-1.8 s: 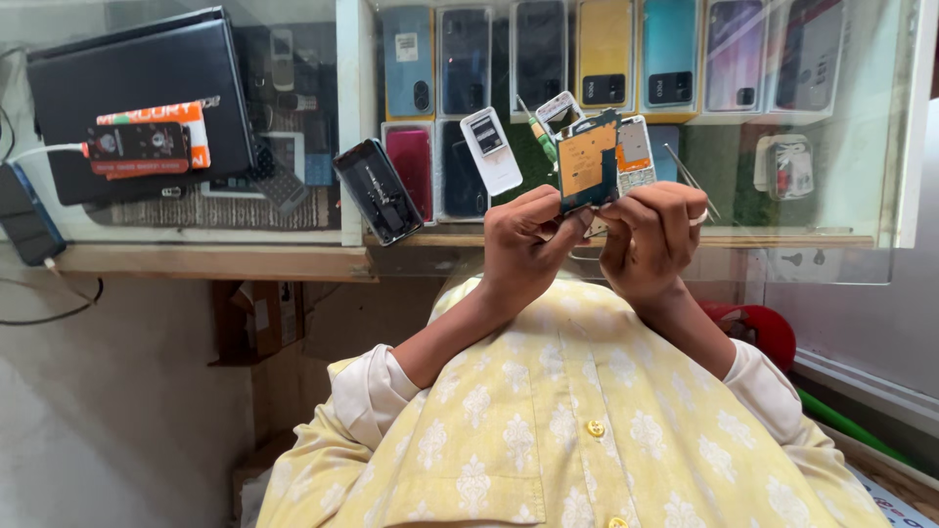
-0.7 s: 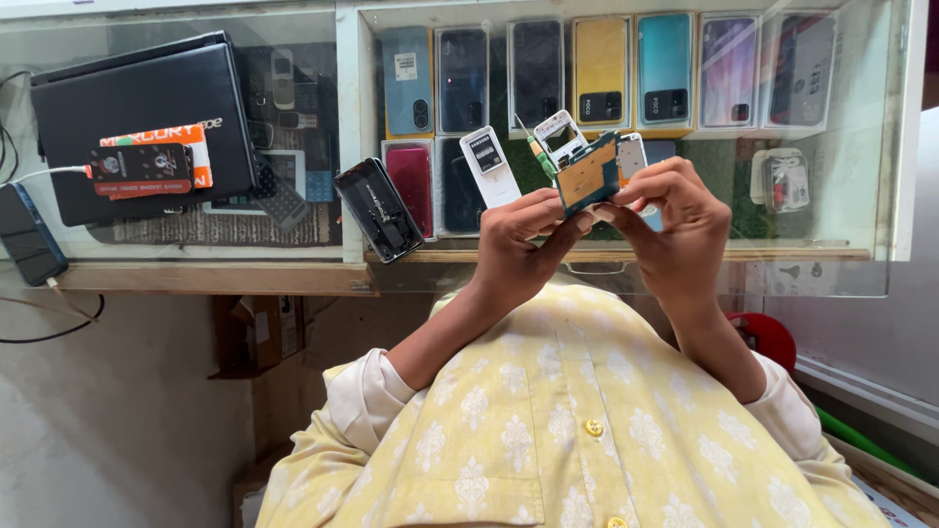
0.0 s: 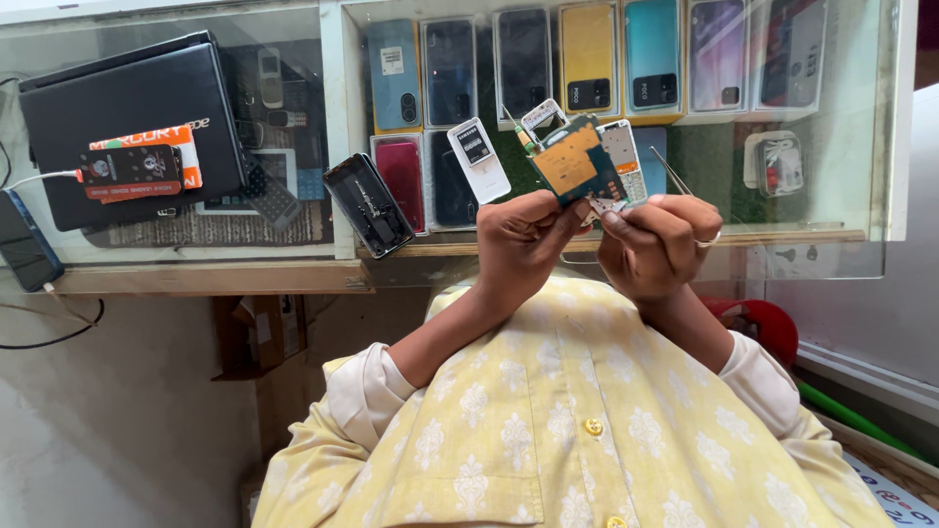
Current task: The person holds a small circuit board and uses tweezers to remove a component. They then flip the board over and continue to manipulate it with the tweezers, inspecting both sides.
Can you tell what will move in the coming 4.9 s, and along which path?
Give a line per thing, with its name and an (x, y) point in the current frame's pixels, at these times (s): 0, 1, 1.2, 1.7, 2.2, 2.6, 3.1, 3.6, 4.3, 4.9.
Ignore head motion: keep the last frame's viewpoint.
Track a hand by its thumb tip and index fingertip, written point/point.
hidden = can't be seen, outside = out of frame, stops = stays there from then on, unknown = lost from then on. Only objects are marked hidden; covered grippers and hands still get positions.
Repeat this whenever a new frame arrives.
green and gold phone circuit board: (582, 170) (574, 165) (571, 155) (533, 137) (541, 140) (538, 139) (515, 125) (523, 117) (504, 131) (498, 141)
left hand: (583, 206)/(583, 214) (577, 199)/(585, 188) (574, 195)/(583, 186) (546, 176)/(552, 175) (549, 171)/(550, 171) (546, 169)/(538, 192) (528, 152)/(531, 149) (537, 140)/(542, 130) (521, 126)/(522, 124) (512, 135)/(512, 135)
right hand: (608, 205)/(606, 219) (610, 189)/(619, 196) (603, 188)/(606, 195) (558, 165)/(587, 156) (570, 161)/(585, 153) (578, 162)/(577, 168) (545, 138)/(577, 122) (552, 135)/(570, 117) (552, 130)/(555, 134) (540, 142)/(555, 110)

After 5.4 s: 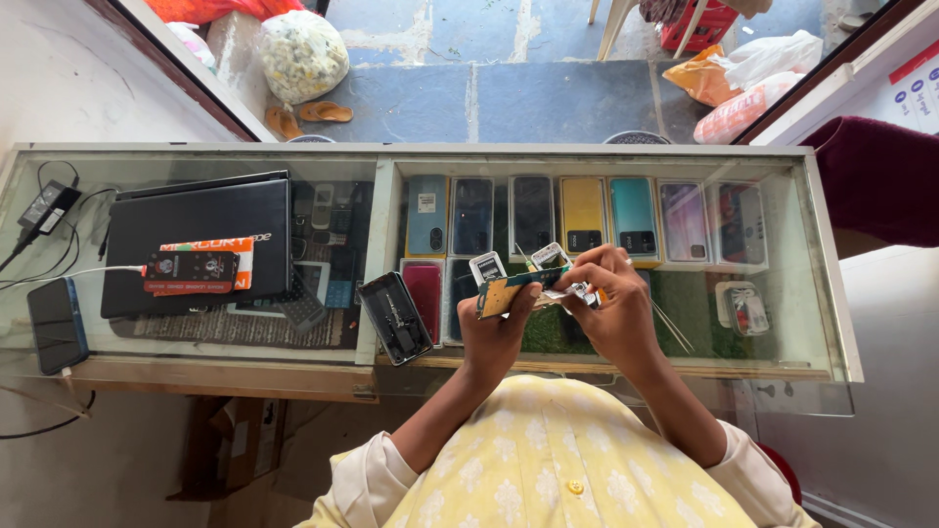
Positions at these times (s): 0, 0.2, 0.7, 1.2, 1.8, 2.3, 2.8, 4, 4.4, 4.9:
green and gold phone circuit board: (522, 290) (527, 290) (528, 300) (526, 301) (527, 301) (526, 301) (531, 312) (525, 310) (530, 319) (532, 318)
left hand: (536, 287)/(534, 289) (541, 289)/(538, 286) (539, 300)/(539, 293) (537, 302)/(537, 295) (539, 305)/(539, 297) (538, 306)/(538, 299) (548, 311)/(548, 291) stops
right hand: (558, 298)/(561, 285) (564, 292)/(566, 281) (567, 292)/(569, 296) (560, 297)/(570, 293) (559, 300)/(577, 289) (562, 304)/(575, 290) (575, 293)/(584, 298) (568, 294)/(580, 299) (575, 299)/(587, 306) (574, 300)/(629, 301)

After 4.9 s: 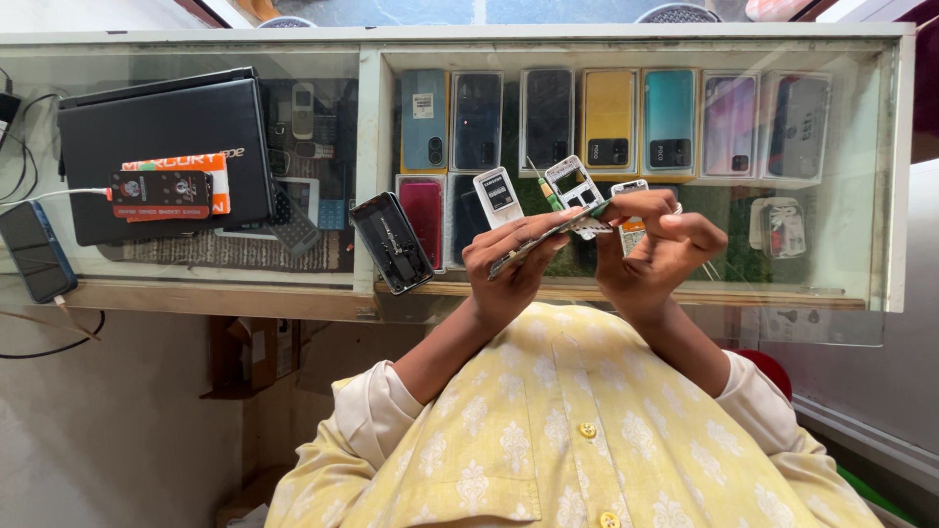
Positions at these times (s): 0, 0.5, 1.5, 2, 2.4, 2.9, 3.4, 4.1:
green and gold phone circuit board: (547, 238) (547, 236) (544, 228) (545, 216) (538, 215) (538, 227) (563, 210) (590, 204)
left hand: (563, 232)/(565, 209) (559, 231)/(563, 211) (558, 229)/(558, 214) (555, 220)/(560, 208) (544, 210)/(554, 203) (541, 208)/(554, 211) (577, 246)/(578, 232) (575, 240)/(575, 197)
right hand: (595, 217)/(659, 220) (600, 233)/(665, 228) (603, 233)/(659, 210) (595, 214)/(614, 204) (592, 214)/(599, 205) (563, 247)/(576, 226) (584, 233)/(591, 229) (589, 238)/(586, 224)

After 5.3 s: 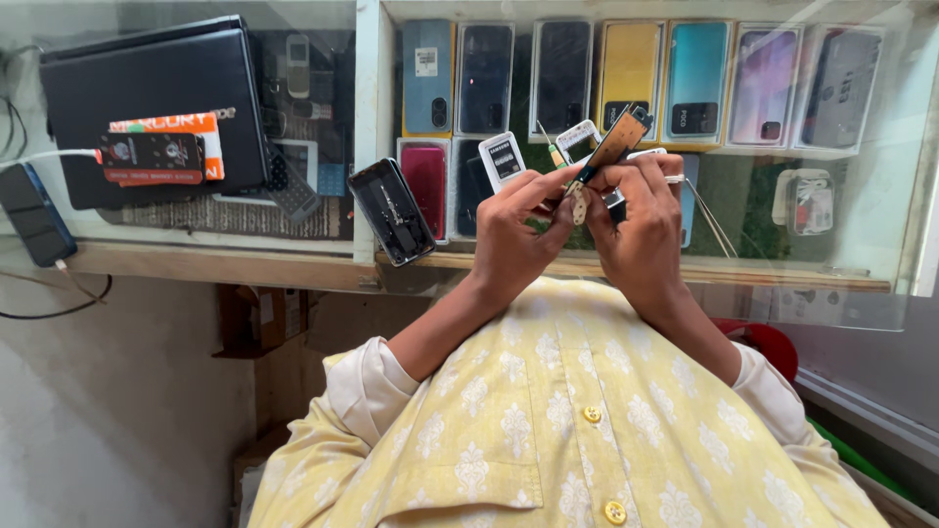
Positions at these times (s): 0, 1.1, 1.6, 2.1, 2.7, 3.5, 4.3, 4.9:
green and gold phone circuit board: (606, 157) (619, 162) (617, 153) (632, 150) (625, 145) (645, 149) stops
left hand: (571, 201)/(580, 161) (585, 200)/(594, 163) (583, 197)/(592, 157) (597, 191)/(607, 151) (590, 187)/(602, 149) (600, 192)/(614, 153) (600, 188)/(593, 147) (601, 191)/(592, 131)
right hand: (588, 192)/(600, 184) (597, 198)/(606, 186) (596, 185)/(608, 181) (612, 177)/(621, 179) (604, 181)/(612, 176) (623, 178)/(626, 184) (610, 180)/(629, 185) (609, 181)/(619, 174)

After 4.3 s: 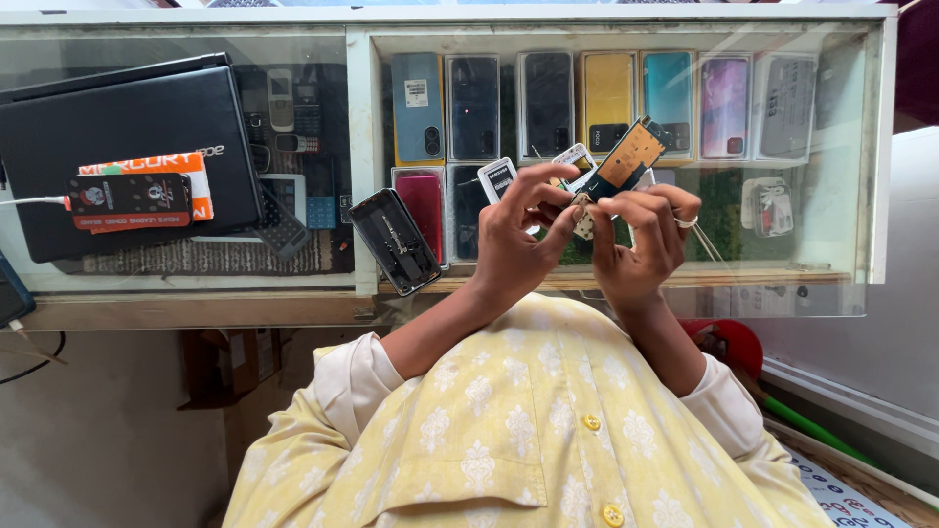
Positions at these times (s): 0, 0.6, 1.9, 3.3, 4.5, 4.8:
green and gold phone circuit board: (615, 173) (613, 172) (597, 154) (606, 161) (610, 169) (602, 162)
left hand: (580, 207)/(572, 169) (581, 209)/(570, 154) (563, 193)/(567, 145) (572, 199)/(579, 142) (579, 203)/(568, 139) (567, 197)/(560, 142)
right hand: (588, 199)/(607, 202) (588, 200)/(597, 193) (573, 181)/(582, 178) (582, 184)/(587, 182) (590, 190)/(590, 195) (578, 185)/(581, 189)

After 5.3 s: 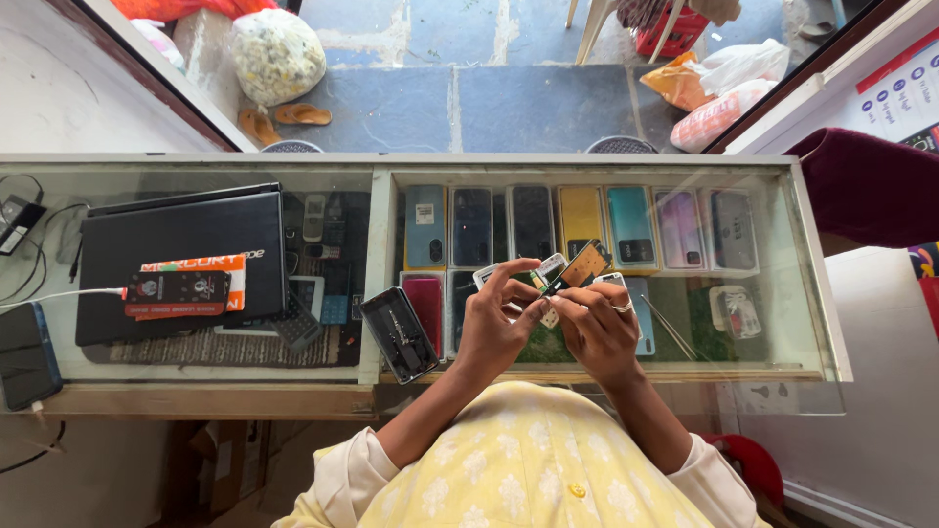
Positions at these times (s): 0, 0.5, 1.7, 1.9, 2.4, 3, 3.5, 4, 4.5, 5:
green and gold phone circuit board: (574, 277) (586, 285) (591, 292) (602, 296) (608, 304) (597, 293) (595, 297) (588, 293) (588, 298) (595, 294)
left hand: (546, 303)/(538, 262) (553, 317)/(541, 278) (562, 328)/(556, 289) (563, 330)/(556, 284) (569, 339)/(556, 264) (570, 329)/(562, 266) (559, 327)/(554, 268) (558, 321)/(552, 270) (563, 329)/(557, 276) (562, 325)/(569, 312)
right hand: (555, 299)/(556, 299) (564, 314)/(583, 285) (568, 314)/(578, 313) (575, 315)/(577, 323) (589, 329)/(581, 336) (582, 317)/(586, 328) (565, 315)/(572, 320) (564, 315)/(572, 300) (568, 317)/(577, 308) (571, 315)/(577, 315)

